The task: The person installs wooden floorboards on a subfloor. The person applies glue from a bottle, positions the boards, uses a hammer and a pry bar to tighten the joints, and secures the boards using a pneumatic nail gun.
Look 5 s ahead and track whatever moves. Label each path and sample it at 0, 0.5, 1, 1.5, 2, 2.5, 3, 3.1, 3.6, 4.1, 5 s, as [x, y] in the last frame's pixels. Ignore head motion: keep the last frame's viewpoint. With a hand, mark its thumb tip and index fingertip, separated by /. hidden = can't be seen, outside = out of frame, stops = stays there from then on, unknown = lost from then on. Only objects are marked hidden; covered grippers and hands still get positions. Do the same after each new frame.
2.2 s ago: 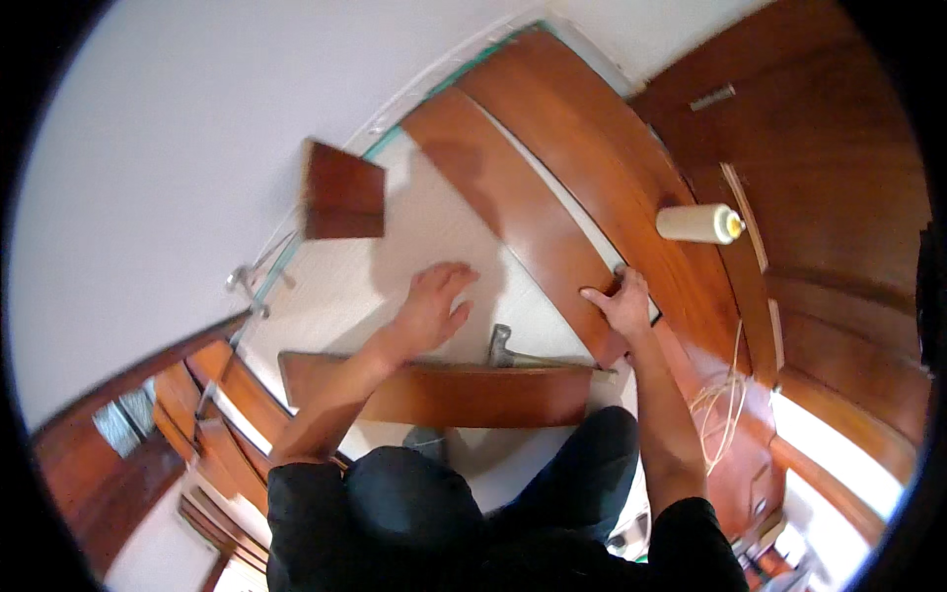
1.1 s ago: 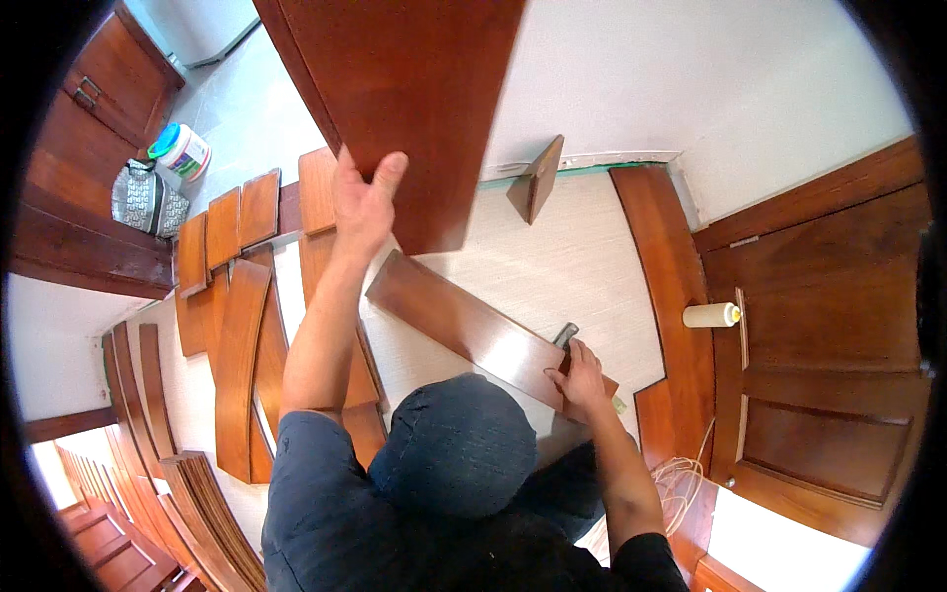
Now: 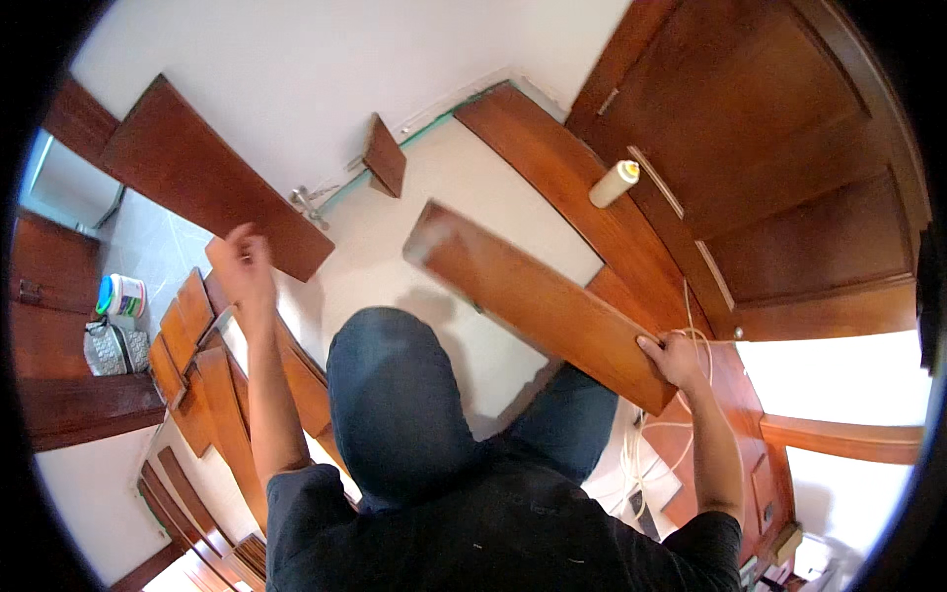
glossy brown wooden floorboard: [540, 303] [509, 245] [487, 211] [486, 204] [479, 216] [489, 219] [489, 218] [487, 219] [496, 209] [501, 200] [492, 198]
left hand: [262, 238]/[250, 226] [463, 202]/[471, 209] [451, 180]/[454, 186] [452, 166]/[451, 168] [445, 178]/[448, 184] [454, 190]/[455, 200] [458, 189]/[450, 204] [455, 189]/[448, 202] [463, 181]/[456, 193] [477, 184]/[468, 200] [442, 149]/[441, 158]
right hand: [639, 338]/[654, 350] [584, 297]/[595, 317] [586, 340]/[600, 336] [584, 332]/[593, 337] [583, 335]/[588, 340] [582, 339]/[588, 343] [572, 311]/[598, 295] [563, 300]/[597, 280] [559, 310]/[595, 288] [570, 310]/[599, 284] [567, 307]/[597, 283]

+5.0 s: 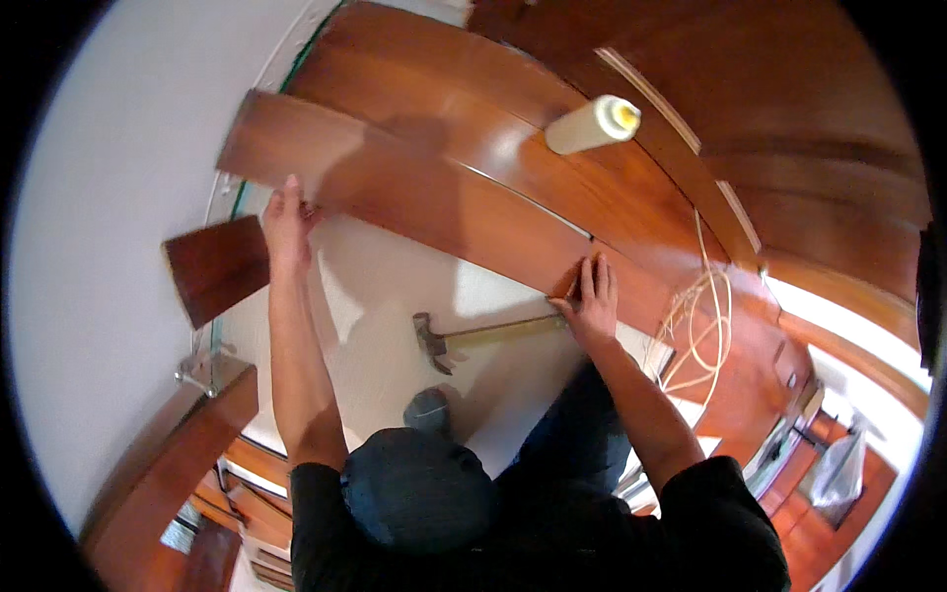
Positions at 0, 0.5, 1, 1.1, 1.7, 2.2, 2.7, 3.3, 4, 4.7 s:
glossy brown wooden floorboard: [407, 189] [431, 166] [413, 191] [407, 194] [426, 212] [427, 214] [425, 231] [423, 215] [414, 255] [419, 260]
left hand: [298, 177]/[307, 181] [302, 167]/[312, 156] [316, 187]/[329, 186] [314, 186]/[328, 186] [310, 190]/[313, 217] [298, 192]/[302, 214] [300, 198]/[303, 221] [325, 192]/[330, 212] [303, 230]/[310, 246] [297, 228]/[302, 247]
right hand: [556, 299]/[589, 259] [595, 297]/[595, 285] [582, 282]/[582, 274] [576, 280]/[577, 274] [543, 299]/[584, 270] [538, 311]/[572, 277] [527, 342]/[559, 308] [553, 314]/[558, 306] [534, 340]/[543, 326] [534, 332]/[542, 324]

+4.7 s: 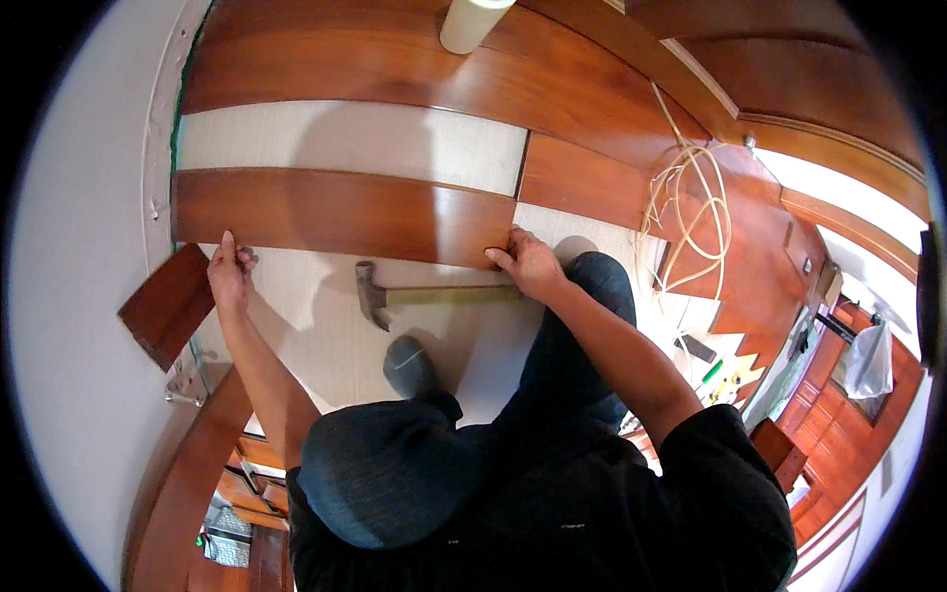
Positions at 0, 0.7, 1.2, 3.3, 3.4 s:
glossy brown wooden floorboard: [343, 215] [324, 207] [323, 201] [305, 207] [309, 203]
left hand: [227, 232]/[239, 247] [241, 228]/[256, 238] [241, 224]/[258, 242] [306, 350]/[319, 347] [296, 367]/[309, 360]
right hand: [489, 250]/[500, 239] [498, 242]/[513, 228] [502, 235]/[515, 238] [422, 249]/[425, 176] [423, 246]/[427, 178]

